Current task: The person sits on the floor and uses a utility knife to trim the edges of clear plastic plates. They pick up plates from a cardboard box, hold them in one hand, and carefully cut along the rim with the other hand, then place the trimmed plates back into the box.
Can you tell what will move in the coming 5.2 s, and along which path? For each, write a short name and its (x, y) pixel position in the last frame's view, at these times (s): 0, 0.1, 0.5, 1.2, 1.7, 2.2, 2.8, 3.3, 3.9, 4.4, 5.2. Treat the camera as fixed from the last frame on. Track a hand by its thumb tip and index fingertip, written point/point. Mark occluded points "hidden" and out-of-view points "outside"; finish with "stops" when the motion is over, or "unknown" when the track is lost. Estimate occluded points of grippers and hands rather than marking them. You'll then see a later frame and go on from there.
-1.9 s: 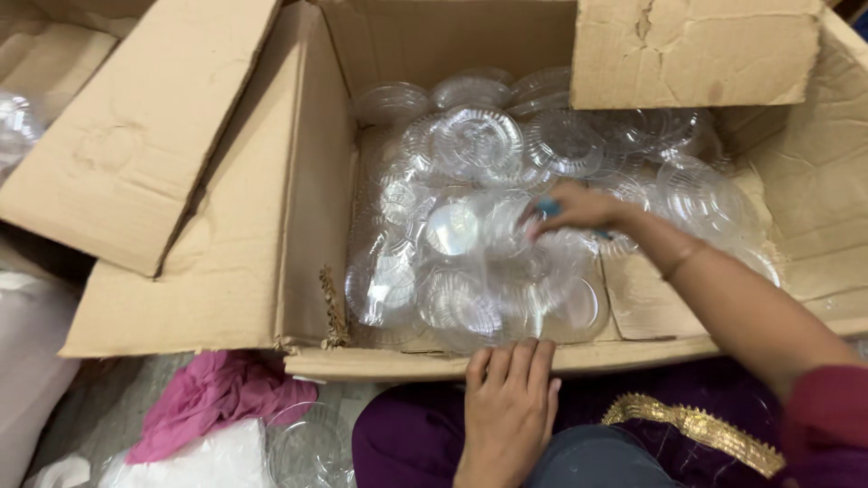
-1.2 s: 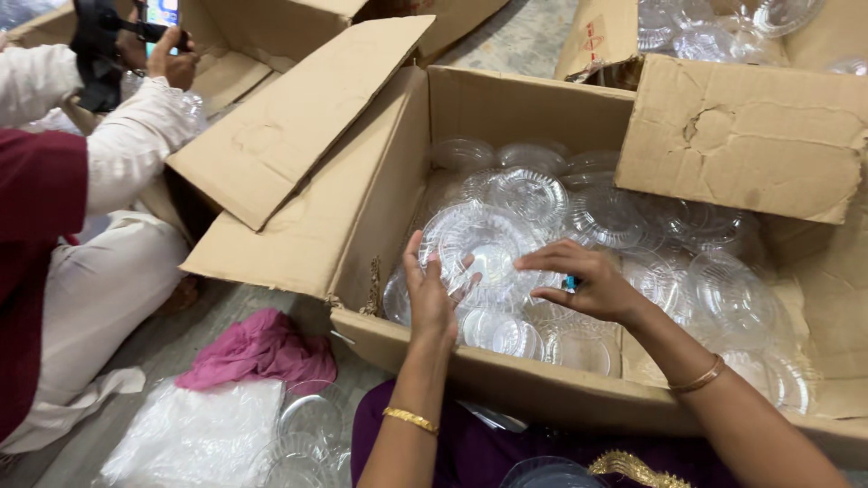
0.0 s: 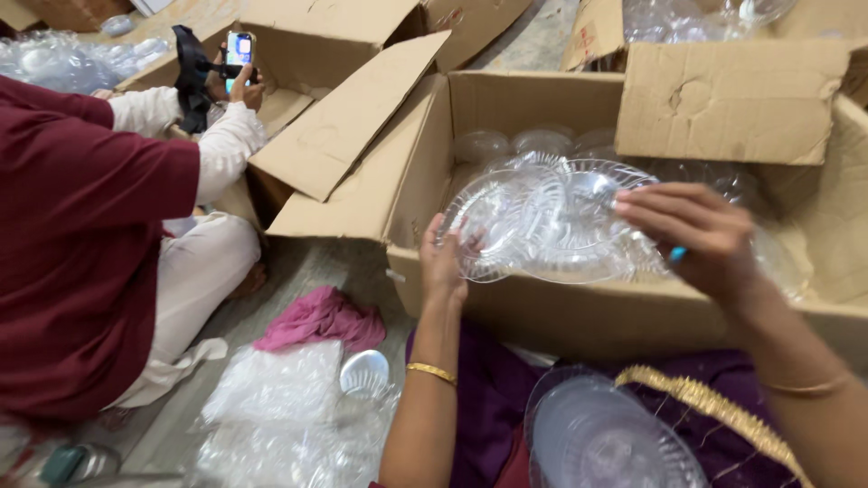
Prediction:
teal utility knife: (681, 252) (717, 271) (616, 332) (495, 384) (545, 394) (542, 341) (603, 349) (554, 392) (563, 406) (663, 243) (558, 163)
clear fluted plastic plate: (591, 220) (624, 238) (537, 350) (473, 443) (473, 443) (473, 443) (473, 443) (473, 443) hidden hidden hidden
clear fluted plastic plate: (505, 221) (475, 235) (402, 301) (408, 336) (460, 359) (410, 330) (466, 342) (619, 480) hidden hidden hidden
clear fluted plastic plate: (496, 224) (465, 240) (365, 292) (352, 327) (452, 347) (392, 315) (469, 328) (392, 333) (402, 437) hidden hidden
left hand: (455, 229)/(440, 213) (427, 244)/(408, 227) (326, 304)/(284, 276) (319, 346)/(274, 320) (393, 345)/(416, 334) (331, 351)/(352, 324) (392, 348)/(412, 323) (329, 359)/(326, 316) (357, 403)/(357, 361) (563, 399)/(598, 370) (530, 234)/(518, 221)
right hand: (635, 214)/(622, 210) (662, 230)/(652, 221) (584, 326)/(577, 321) (460, 370)/(439, 360) (533, 363)/(494, 347) (520, 355)/(521, 349) (557, 328)/(554, 316) (516, 369)/(507, 355) (514, 395)/(498, 376) (630, 234)/(619, 229) (544, 160)/(538, 154)

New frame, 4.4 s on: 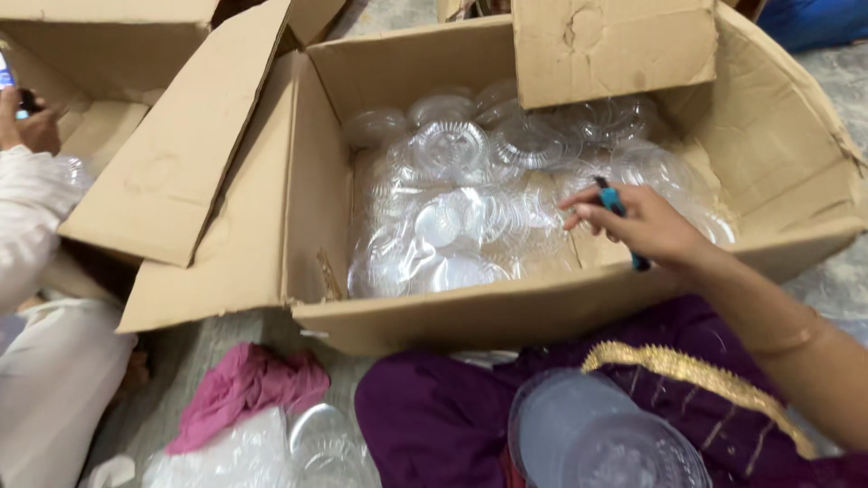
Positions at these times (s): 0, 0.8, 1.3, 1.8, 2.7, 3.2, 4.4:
teal utility knife: (618, 217) (472, 129) (543, 177) (468, 127) (544, 147) (627, 204) (747, 455)
stack of clear plastic plates: hidden (455, 147) (447, 216) (418, 234) (376, 206) (506, 233) outside
left hand: outside/(634, 455) (472, 233)/(453, 219) (396, 221)/(359, 195) (378, 265)/(326, 253) (355, 248)/(309, 222) (441, 241)/(425, 213) outside/(505, 431)
right hand: (583, 214)/(567, 208) (457, 130)/(448, 124) (504, 158)/(494, 137) (463, 142)/(472, 131) (529, 168)/(537, 166) (575, 202)/(574, 211) (692, 426)/(678, 418)

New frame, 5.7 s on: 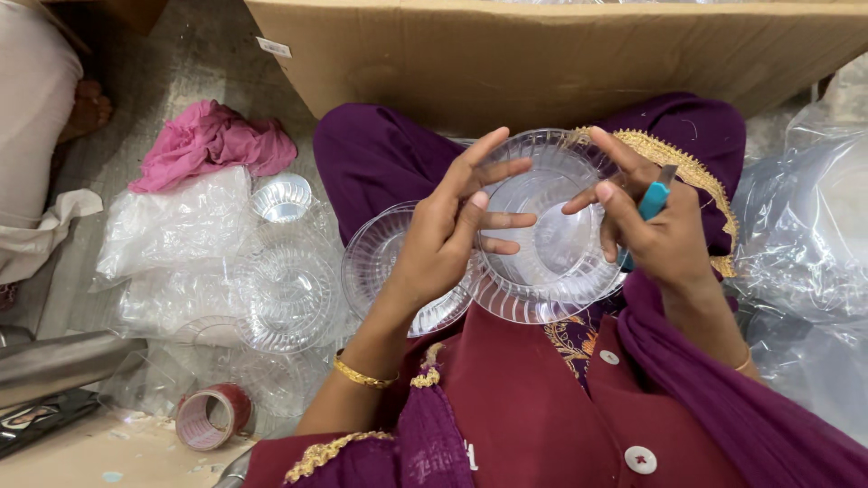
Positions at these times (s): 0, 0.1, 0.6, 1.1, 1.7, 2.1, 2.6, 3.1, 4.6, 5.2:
teal utility knife: (651, 206) (662, 207) (665, 208) (712, 200) (665, 210) (703, 208) (727, 195) (681, 200) (691, 211) (648, 190)
clear fluted plastic plate: (545, 225) (548, 239) (549, 247) (602, 153) (568, 133) (567, 109) (607, 126) (574, 115) (410, 267) (412, 263)
left hand: (480, 188)/(489, 122) (488, 200)/(508, 140) (475, 187)/(500, 146) (492, 203)/(480, 128) (598, 248)/(479, 116) (545, 179)/(525, 104) (576, 194)/(565, 118) (564, 181)/(541, 118) (383, 218)/(377, 203) (446, 163)/(451, 106)
right hand: (607, 185)/(604, 131) (609, 198)/(599, 142) (612, 198)/(597, 147) (696, 151)/(713, 95) (628, 181)/(681, 107) (708, 208)/(684, 176) (658, 260)/(687, 182) (647, 227)/(655, 176) (653, 213)/(672, 197) (606, 154)/(597, 145)

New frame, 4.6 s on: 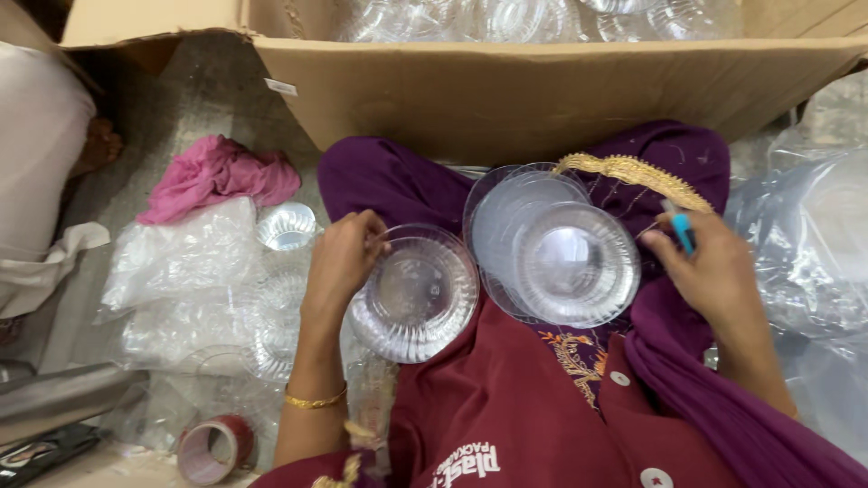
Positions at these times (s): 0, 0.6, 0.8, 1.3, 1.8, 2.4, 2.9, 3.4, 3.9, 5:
teal utility knife: (682, 230) (639, 212) (675, 202) (687, 211) (674, 295) (637, 297) (643, 307) (658, 341) (638, 304) (649, 331)
clear fluted plastic plate: hidden (539, 190) (576, 153) (554, 246) (554, 376) (562, 383) (561, 386) (552, 384) (556, 382) (548, 381)
left hand: (386, 244)/(380, 230) (447, 191)/(450, 140) (475, 212)/(465, 151) (467, 199)/(482, 163) (578, 262)/(590, 289) (605, 277)/(610, 304) (601, 283)/(610, 307) (587, 282)/(591, 303) (592, 280)/(598, 303) (579, 281)/(583, 302)
right hand: (646, 233)/(664, 217) (597, 179)/(588, 171) (644, 159)/(638, 150) (624, 205)/(612, 165) (689, 364)/(638, 310) (700, 425)/(625, 306) (698, 428)/(645, 318) (675, 430)/(637, 331) (698, 438)/(626, 301) (680, 439)/(634, 320)

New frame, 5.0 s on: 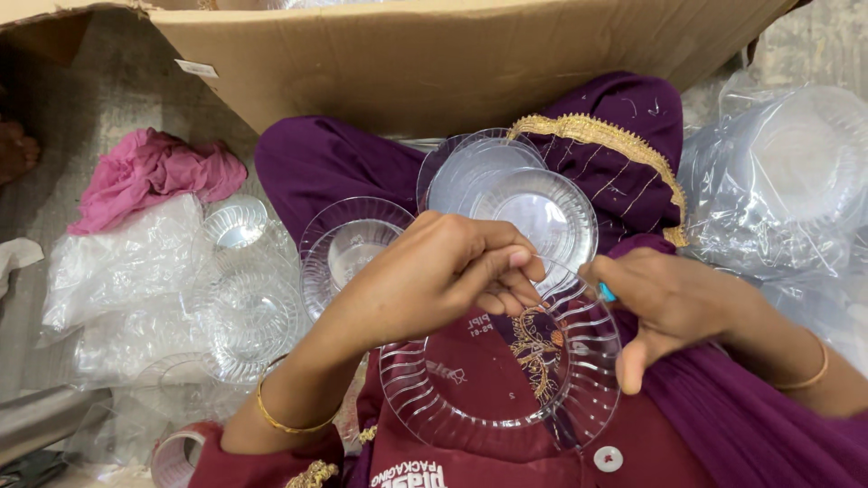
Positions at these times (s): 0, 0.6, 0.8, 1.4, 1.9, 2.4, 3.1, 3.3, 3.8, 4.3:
teal utility knife: (605, 291) (612, 294) (578, 263) (576, 264) (566, 260) (579, 273) (591, 300) (593, 312) (576, 334) (605, 159)
clear fluted plastic plate: (499, 355) (475, 345) (482, 346) (486, 346) (489, 347) (487, 348) (483, 352) (479, 353) (458, 353) (479, 119)
left hand: (523, 251)/(531, 271) (457, 238)/(481, 249) (475, 233)/(499, 250) (467, 242)/(494, 258) (479, 241)/(499, 262) (479, 246)/(501, 267) (466, 249)/(492, 262) (457, 250)/(483, 265) (423, 253)/(448, 265) (445, 199)/(394, 69)
right hand: (637, 393)/(590, 282) (611, 356)/(598, 308) (615, 368)/(568, 278) (629, 377)/(566, 273) (636, 382)/(563, 274) (634, 385)/(565, 268) (618, 417)/(580, 290) (608, 417)/(575, 297) (572, 376)/(566, 325) (572, 120)/(565, 116)

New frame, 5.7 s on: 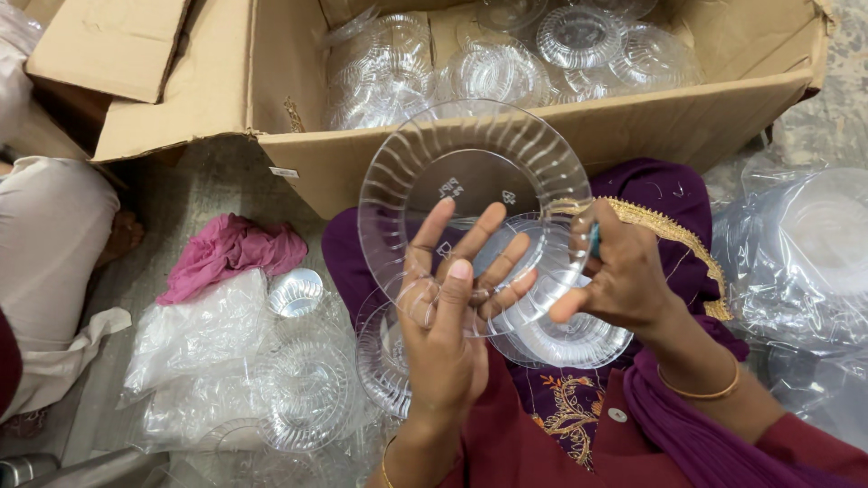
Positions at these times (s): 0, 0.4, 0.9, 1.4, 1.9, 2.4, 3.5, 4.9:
teal utility knife: (594, 240) (577, 238) (551, 222) (715, 194) (551, 251) (612, 220) (662, 221) (570, 249)
clear fluted plastic plate: (475, 217) (464, 201) (432, 188) (421, 345) (408, 353) stops
clear fluted plastic plate: hidden hidden hidden (624, 200) (501, 299) (524, 200) (551, 204) (458, 280)
left hand: (458, 258)/(446, 207) (460, 247)/(435, 199) (448, 211)/(417, 171) (380, 316)/(367, 306) (432, 260)/(441, 226) (451, 250)/(428, 203) (388, 254)/(388, 227) (386, 260)/(387, 231)
right hand: (557, 315)/(582, 244) (543, 288)/(565, 225) (524, 226)/(526, 210) (675, 198)/(677, 208) (507, 257)/(495, 246) (587, 180)/(588, 158) (646, 174)/(629, 150) (521, 239)/(509, 226)

